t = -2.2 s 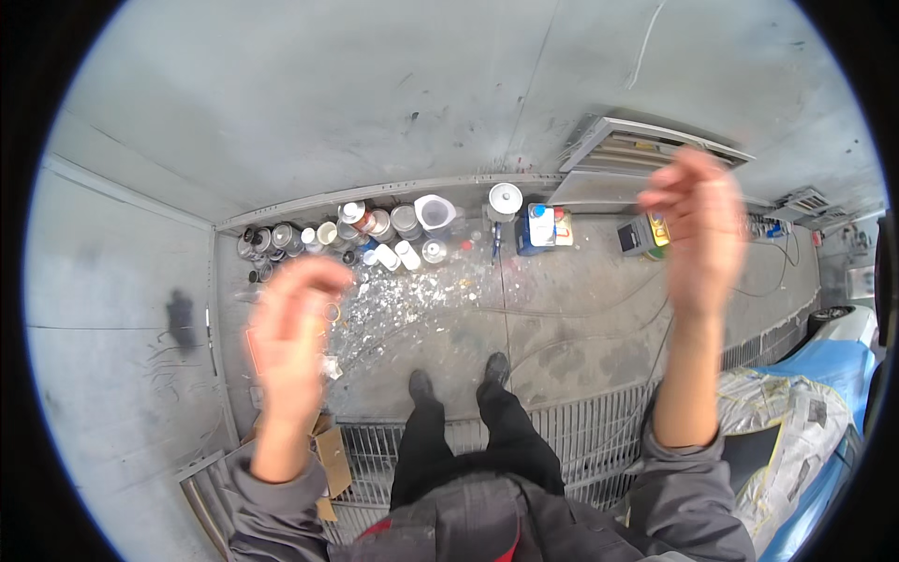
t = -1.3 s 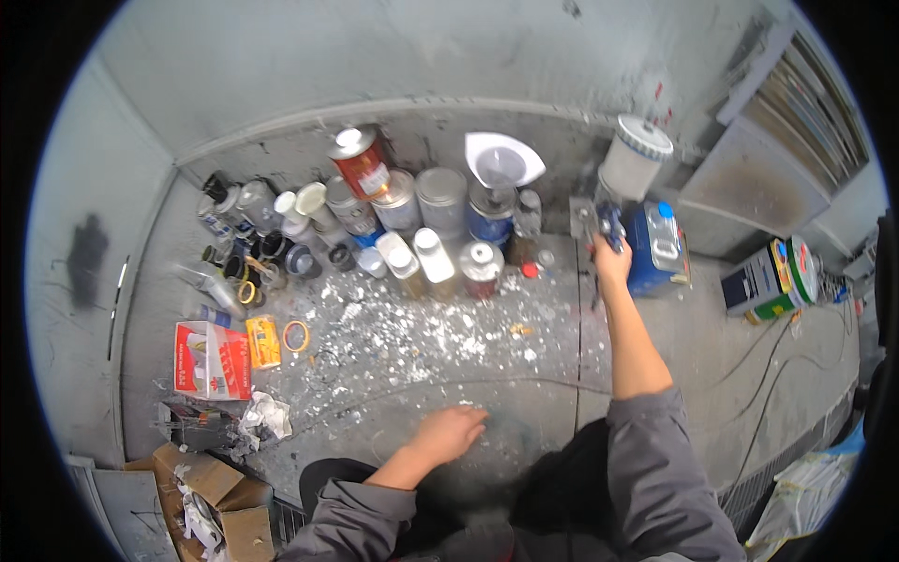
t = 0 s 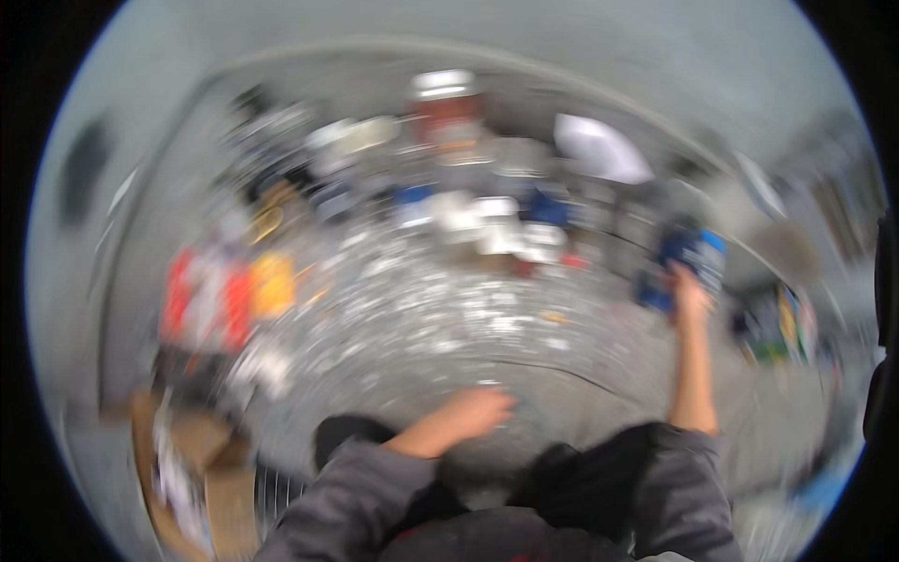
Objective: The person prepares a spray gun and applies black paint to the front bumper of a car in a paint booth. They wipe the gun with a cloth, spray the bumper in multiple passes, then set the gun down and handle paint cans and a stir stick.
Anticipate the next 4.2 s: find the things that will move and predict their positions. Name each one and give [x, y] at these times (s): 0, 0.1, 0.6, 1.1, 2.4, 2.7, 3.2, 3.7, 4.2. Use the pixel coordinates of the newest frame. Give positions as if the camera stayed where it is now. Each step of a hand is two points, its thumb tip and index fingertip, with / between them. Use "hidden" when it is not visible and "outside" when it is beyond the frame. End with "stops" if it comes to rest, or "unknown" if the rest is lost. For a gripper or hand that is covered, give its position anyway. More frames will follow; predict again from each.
blue spray gun with white cup: [716, 211] [729, 220] [698, 292] [669, 351] [821, 497] [806, 490] [813, 461] hidden hidden
long dark air hose: [569, 374] [569, 374] [569, 374] [569, 374] [569, 374] [569, 374] [786, 389] [862, 376] [867, 398]
left hand: [504, 417]/[507, 407] [484, 411]/[488, 404] [511, 431]/[514, 428] [573, 467]/[572, 462] [794, 384]/[788, 384] [781, 367]/[779, 366] [782, 369]/[779, 363] [857, 404]/[853, 397] unknown
right hand: [673, 267]/[668, 271] [675, 292]/[672, 300] [684, 464]/[710, 436] [673, 491]/[695, 465] unknown

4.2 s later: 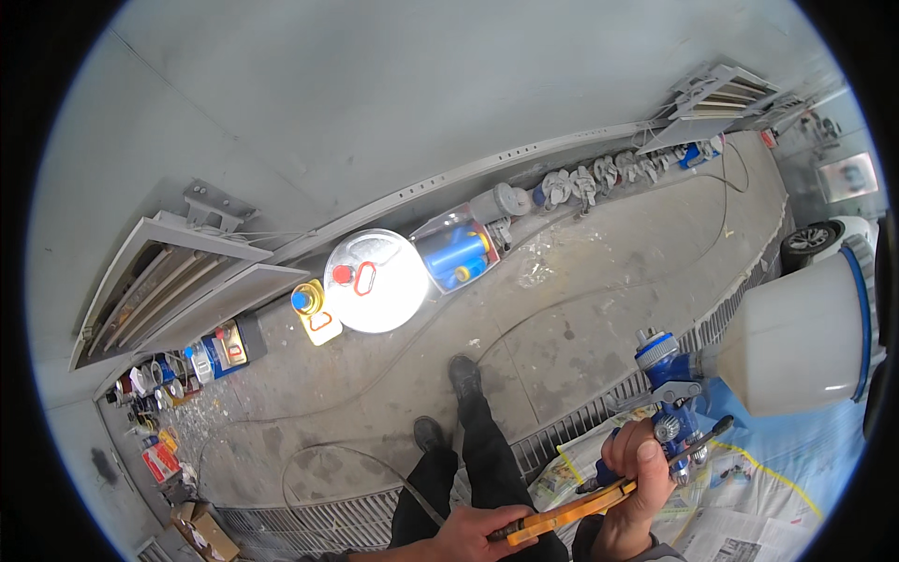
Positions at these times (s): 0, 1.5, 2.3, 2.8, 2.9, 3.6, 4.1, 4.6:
blue spray gun with white cup: [759, 351] [481, 237] hidden hidden hidden outside outside outside
long dark air hose: [407, 485] [372, 463] hidden outside outside outside outside outside
orange air blow gun: [576, 510] [464, 238] stops
left hand: [530, 539]/[525, 513] [445, 506]/[430, 475] unknown
right hand: [647, 440]/[640, 460] [457, 345]/[467, 306] unknown

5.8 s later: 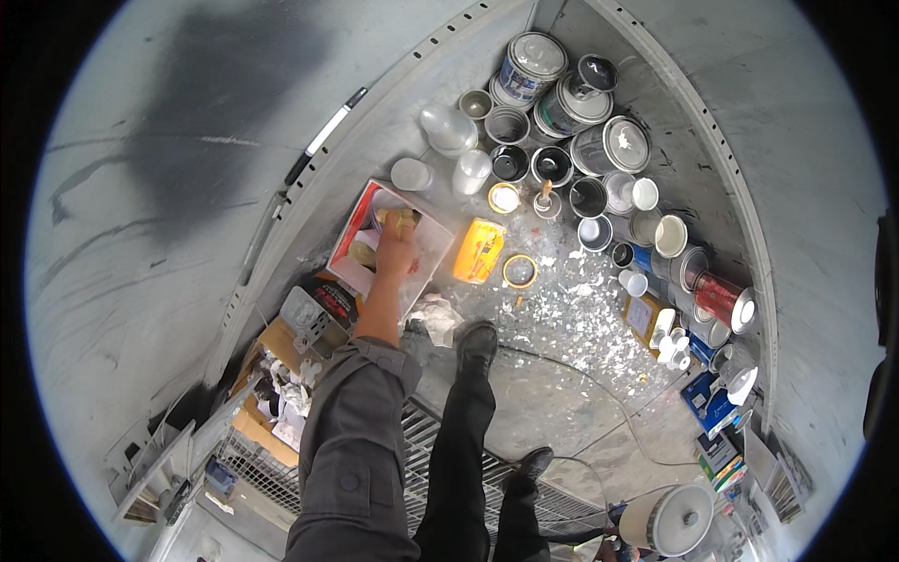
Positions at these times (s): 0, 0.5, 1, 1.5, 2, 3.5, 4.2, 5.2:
blue spray gun with white cup: [649, 520] [692, 550] hidden hidden hidden outside hidden hidden
long dark air hose: [569, 461] [601, 521] hidden hidden hidden outside outside hidden
yellow cloth: [398, 219] [618, 475] hidden hidden hidden outside outside hidden
left hand: [418, 225]/[408, 215] [579, 471]/[578, 444] unknown
right hand: [607, 539]/[608, 534] outside unknown

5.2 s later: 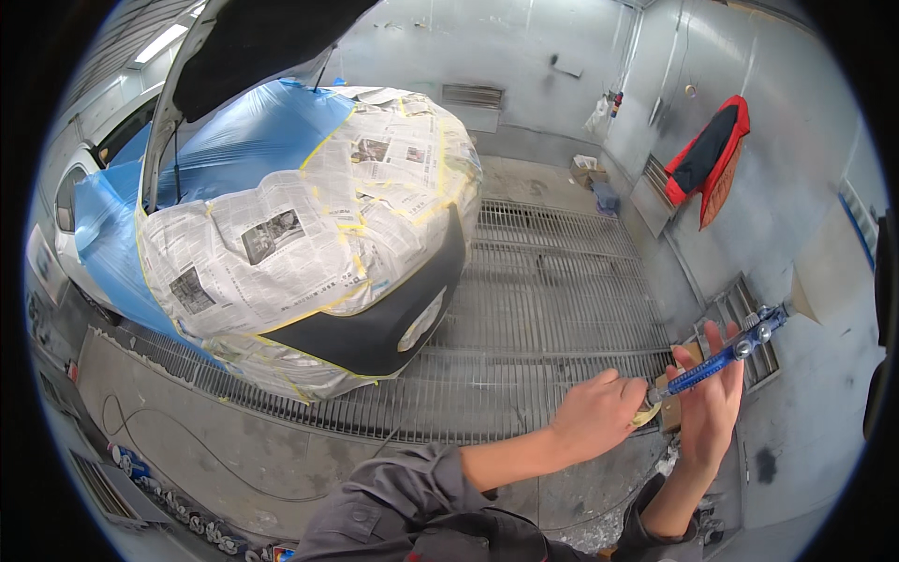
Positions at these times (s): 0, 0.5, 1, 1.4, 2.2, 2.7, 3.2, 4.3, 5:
blue spray gun with white cup: [780, 315] [821, 206] [802, 214] [515, 374] [515, 385] [431, 380] [447, 415] [602, 322] [564, 283]
long dark air hose: [618, 485] [636, 456] [739, 418] [529, 465] [459, 474] [398, 451] [422, 498] [555, 391] [562, 319]
yellow cloth: [643, 413] [544, 375] [440, 424] [387, 554] outside outside outside [513, 502] [578, 419]
left hand: [634, 415]/[631, 399] [546, 342]/[548, 348] [431, 424]/[432, 420] [386, 539]/[381, 548] [454, 554]/outside [455, 554]/outside [452, 549]/[451, 561] [520, 483]/[514, 497] [580, 401]/[575, 415]
right hand: [723, 362]/[730, 326] [803, 233]/[800, 217] [813, 248]/[803, 246] [505, 416]/[504, 410] [483, 417]/[485, 415] [402, 412]/[401, 409] [430, 449]/[429, 450] [573, 348]/[571, 347] [559, 300]/[562, 303]

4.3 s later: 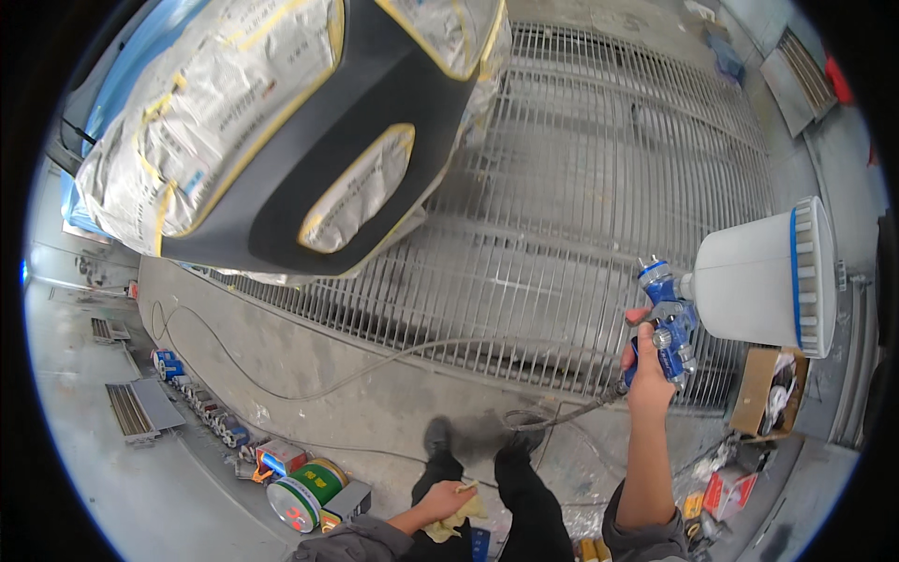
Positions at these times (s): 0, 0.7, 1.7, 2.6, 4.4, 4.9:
blue spray gun with white cup: [723, 288] [658, 151] [673, 25] outside outside outside
long dark air hose: [555, 419] [633, 242] [686, 52] outside outside outside
yellow cloth: [455, 511] [606, 429] [697, 142] [649, 48] outside outside
left hand: [476, 491]/[465, 500] [627, 394]/[610, 412] [688, 125]/[686, 139] [637, 41]/[640, 53] outside/[617, 3] outside
right hand: [638, 326]/[636, 319] [639, 188]/[644, 198] [668, 34]/[663, 34] outside outside outside

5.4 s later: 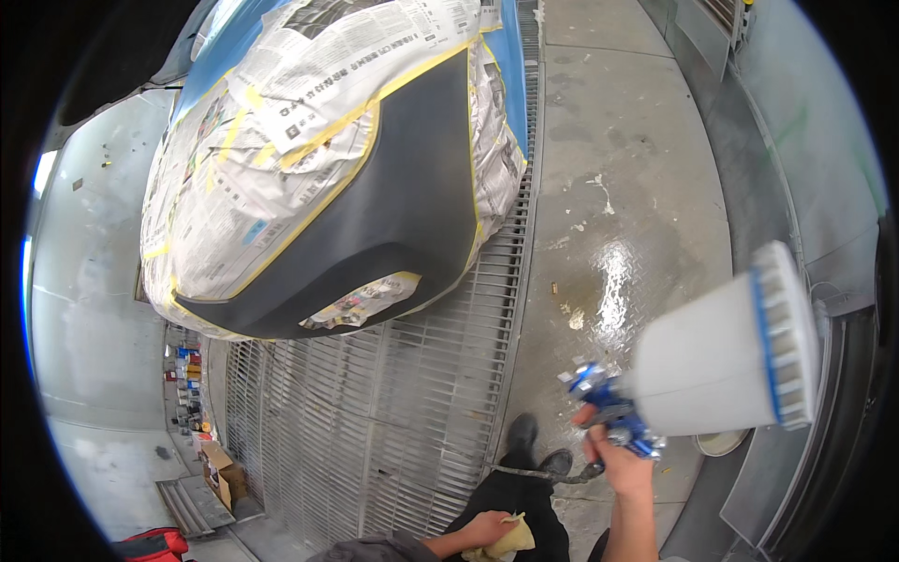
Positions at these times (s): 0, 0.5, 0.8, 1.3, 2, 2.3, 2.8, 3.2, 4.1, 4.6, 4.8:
blue spray gun with white cup: [667, 377] [673, 247] [656, 218] [653, 252] [532, 482] outside outside outside outside outside outside
long dark air hose: [534, 473] [575, 351] [593, 339] [610, 392] outside outside outside outside outside outside outside
yellow cloth: [503, 540] [544, 503] [563, 502] [620, 517] outside hidden outside hidden outside stops
left hand: [519, 521]/[511, 524] [553, 486]/[543, 491] [574, 479]/[563, 488] [616, 499]/[615, 485] outside unknown
right hand: [590, 426]/[589, 416] [606, 296]/[599, 290] [616, 272]/[611, 271] [630, 307]/[625, 302] [526, 548]/[528, 547] outside outside outside outside outside outside

